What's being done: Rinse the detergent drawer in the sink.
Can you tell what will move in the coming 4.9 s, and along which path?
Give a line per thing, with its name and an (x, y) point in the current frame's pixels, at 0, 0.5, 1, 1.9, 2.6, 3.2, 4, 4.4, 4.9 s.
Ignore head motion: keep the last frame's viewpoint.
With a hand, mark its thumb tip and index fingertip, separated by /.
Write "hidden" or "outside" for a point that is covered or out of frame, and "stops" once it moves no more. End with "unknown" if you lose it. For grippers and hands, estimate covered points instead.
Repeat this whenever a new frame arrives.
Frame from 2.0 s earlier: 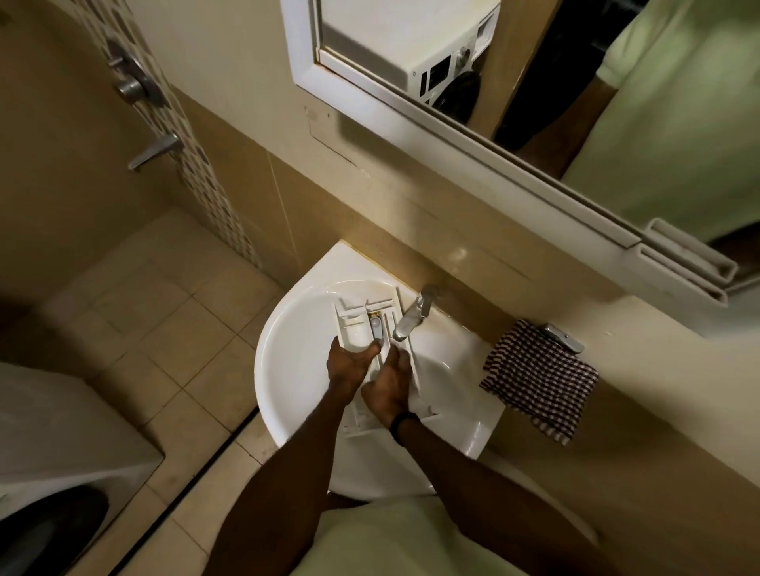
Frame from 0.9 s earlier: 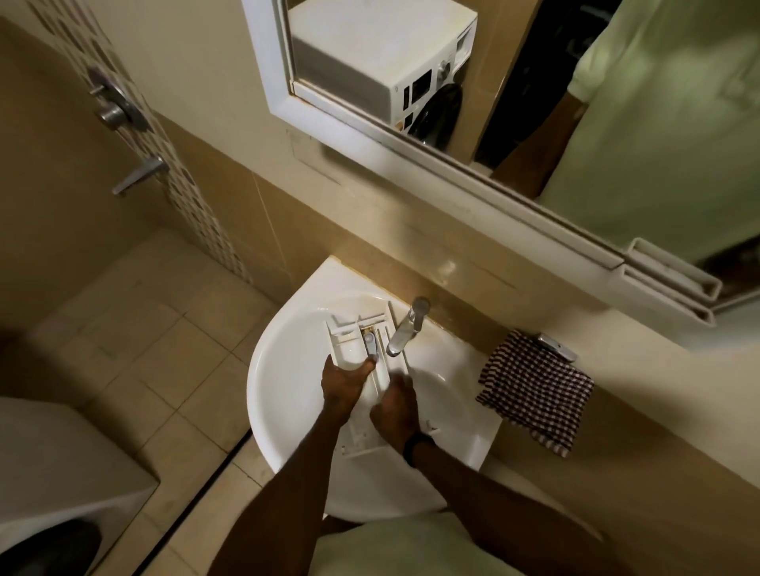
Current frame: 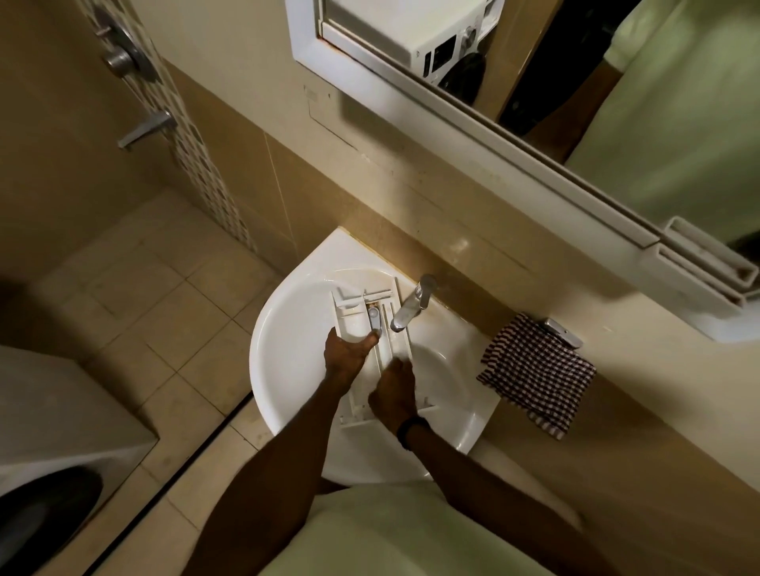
white plastic detergent drawer: (376, 354) (378, 355) (377, 354) (370, 372) (377, 364) (380, 364) (377, 364) (378, 368) (384, 379)
left hand: (381, 330)/(355, 326) (382, 328)/(354, 326) (382, 328)/(352, 325) (380, 338)/(351, 338) (378, 333)/(353, 343) (384, 330)/(362, 332) (377, 327)/(367, 329) (378, 333)/(361, 333) (384, 345)/(363, 347)
right hand: (378, 383)/(391, 358) (402, 338)/(413, 352) (394, 347)/(406, 355) (391, 338)/(406, 314) (397, 325)/(397, 331) (410, 348)/(403, 326) (400, 397)/(397, 372) (394, 390)/(397, 375) (402, 380)/(399, 366)

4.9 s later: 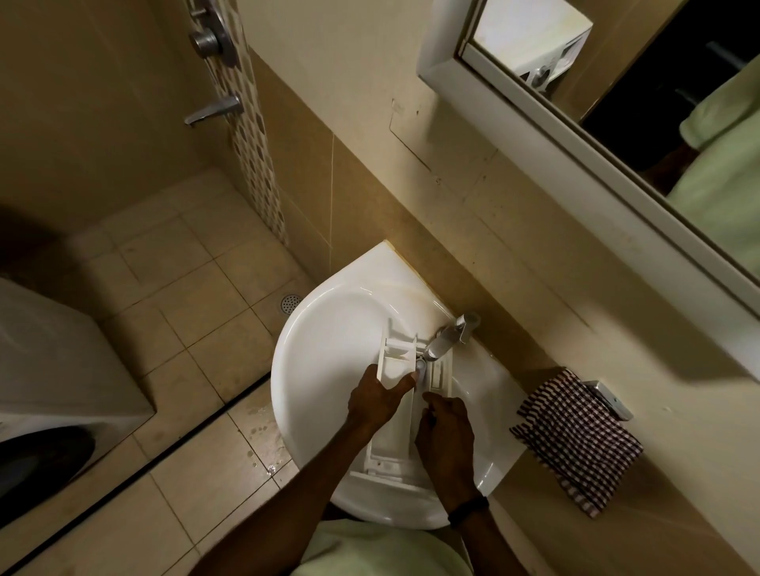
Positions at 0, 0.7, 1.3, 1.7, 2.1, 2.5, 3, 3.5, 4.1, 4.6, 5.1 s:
white plastic detergent drawer: (407, 407) (400, 402) (403, 382) (403, 380) (401, 379) (403, 381) stops
left hand: (414, 372)/(389, 368) (415, 371)/(395, 361) (419, 362)/(409, 346) (395, 375)/(358, 349) (392, 428)/(360, 374) (392, 429)/(362, 378) (395, 431)/(363, 382) (397, 434)/(366, 389) stops
right hand: (427, 413)/(425, 398) (419, 415)/(416, 397) (419, 401)/(418, 378) (436, 403)/(421, 375) (420, 405)/(420, 404) (419, 403)/(415, 392) (411, 406)/(410, 395) (427, 401)/(425, 398) (419, 407)/(419, 408) (421, 392)/(419, 381) (395, 415)/(401, 400)

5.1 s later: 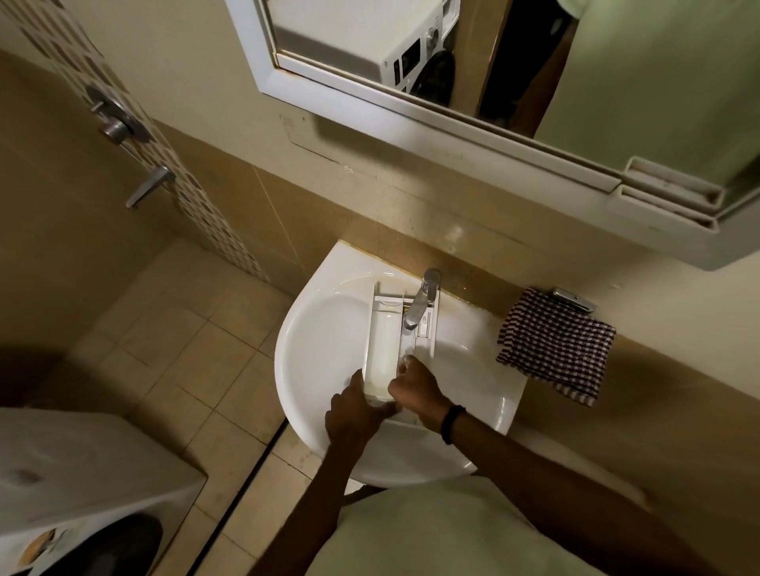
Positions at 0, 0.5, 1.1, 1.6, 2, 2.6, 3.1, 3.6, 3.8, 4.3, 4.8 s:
white plastic detergent drawer: (399, 354) (400, 355) (399, 355) (399, 356) (400, 356) (400, 355) (399, 355) (399, 358) (400, 357) (398, 358) (395, 384)
left hand: (404, 403)/(365, 376) (390, 401)/(364, 378) (392, 401)/(364, 376) (389, 403)/(363, 380) (404, 403)/(364, 378) (404, 403)/(364, 377) (403, 402)/(363, 378) (403, 404)/(364, 378) (402, 405)/(364, 378) (392, 357)/(378, 358) (372, 362)/(364, 376)
right hand: (396, 388)/(398, 374) (376, 371)/(408, 335) (375, 368)/(409, 333) (364, 387)/(398, 351) (436, 363)/(431, 322) (424, 379)/(413, 340) (421, 374)/(414, 334) (428, 380)/(421, 367) (423, 406)/(418, 397) (438, 408)/(446, 385) (440, 422)/(440, 435)

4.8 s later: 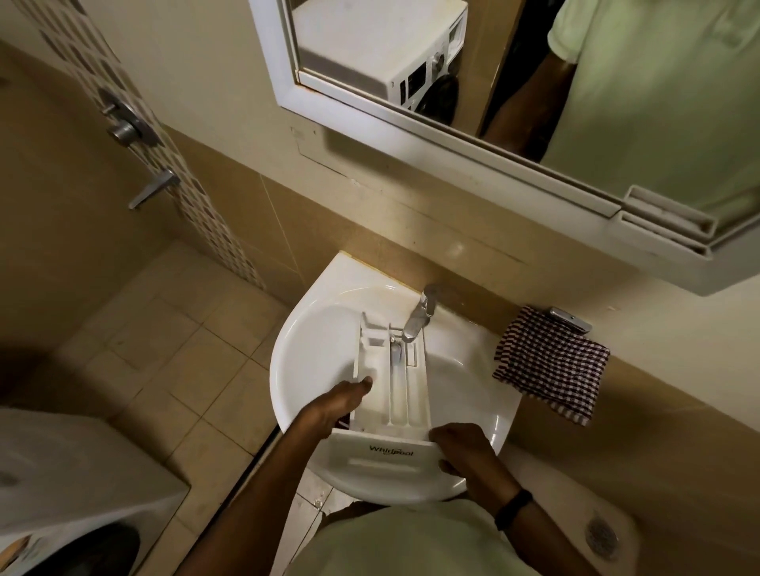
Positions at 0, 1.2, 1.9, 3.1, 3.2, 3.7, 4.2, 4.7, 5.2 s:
white plastic detergent drawer: (391, 395) (361, 370) (388, 396) (407, 399) (407, 398) (399, 395) (399, 393) (391, 397) (413, 403)
left hand: (369, 373)/(360, 387) (394, 400)/(365, 373) (374, 338)/(363, 340) (394, 364)/(391, 353) (395, 362)/(393, 351) (386, 362)/(380, 344) (370, 367)/(362, 349) (365, 373)/(366, 368) (398, 377)/(391, 373)
right hand: (435, 436)/(434, 449) (408, 359)/(402, 360) (403, 344)/(416, 348) (407, 361)/(412, 340) (392, 357)/(396, 338) (407, 364)/(409, 344) (402, 365)/(405, 354) (416, 354)/(420, 361) (389, 329)/(410, 341)

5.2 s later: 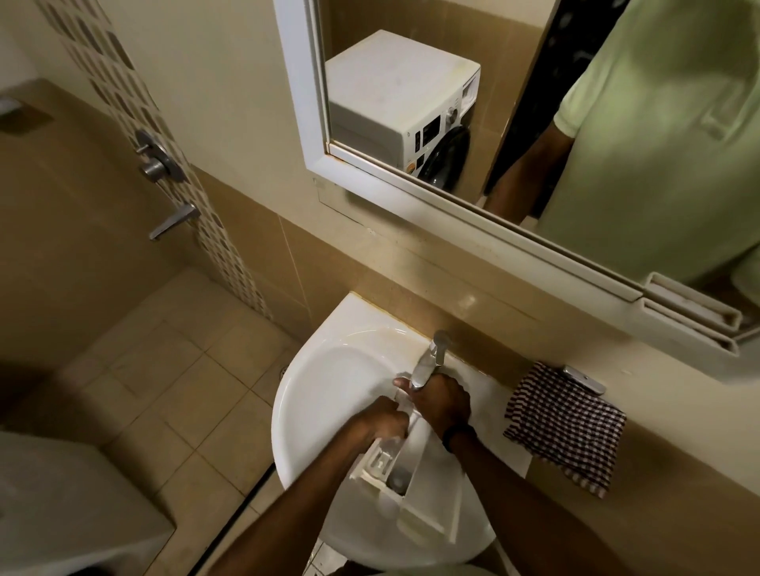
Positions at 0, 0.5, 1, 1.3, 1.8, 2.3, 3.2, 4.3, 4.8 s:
white plastic detergent drawer: (418, 457) (411, 443) (413, 443) (412, 456) (405, 442) (381, 424) (389, 430) (382, 411) (356, 411)
left hand: (403, 429)/(396, 424) (402, 403)/(396, 405) (388, 399)/(388, 401) (391, 434)/(389, 427) (397, 387)/(392, 398) (393, 405)/(324, 387) (370, 400)/(340, 385) (365, 391)/(342, 374) (326, 397)/(298, 403)
right hand: (396, 376)/(417, 389) (417, 391)/(413, 393) (414, 382)/(422, 396) (407, 387)/(414, 394) (407, 384)/(413, 393) (419, 384)/(421, 399) (416, 386)/(417, 392) (413, 406)/(417, 407) (410, 403)/(409, 407)

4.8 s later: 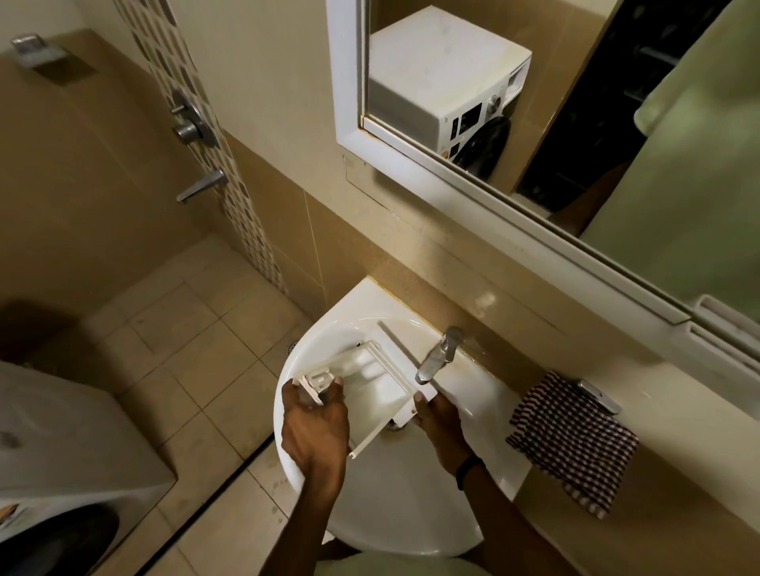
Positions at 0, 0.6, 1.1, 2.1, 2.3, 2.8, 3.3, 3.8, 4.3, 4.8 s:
white plastic detergent drawer: (360, 395) (384, 416) (408, 428) (411, 427) (405, 430) (394, 446) (385, 444) (388, 435) (388, 443) (387, 447)
left hand: (332, 377)/(303, 380) (352, 398)/(339, 394) (434, 468)/(394, 405) (425, 459)/(393, 432) (419, 452)/(390, 434) (411, 444)/(378, 436) (403, 447)/(370, 433) (402, 445)/(372, 427) (401, 438)/(368, 436) (386, 428)/(366, 448)
right hand: (415, 394)/(413, 398) (426, 375)/(423, 373) (423, 373)/(435, 376) (426, 379)/(425, 377) (430, 384)/(426, 379) (425, 382)/(424, 376) (415, 384)/(420, 377) (416, 385)/(420, 379) (426, 379)/(426, 382) (426, 377)/(424, 397)

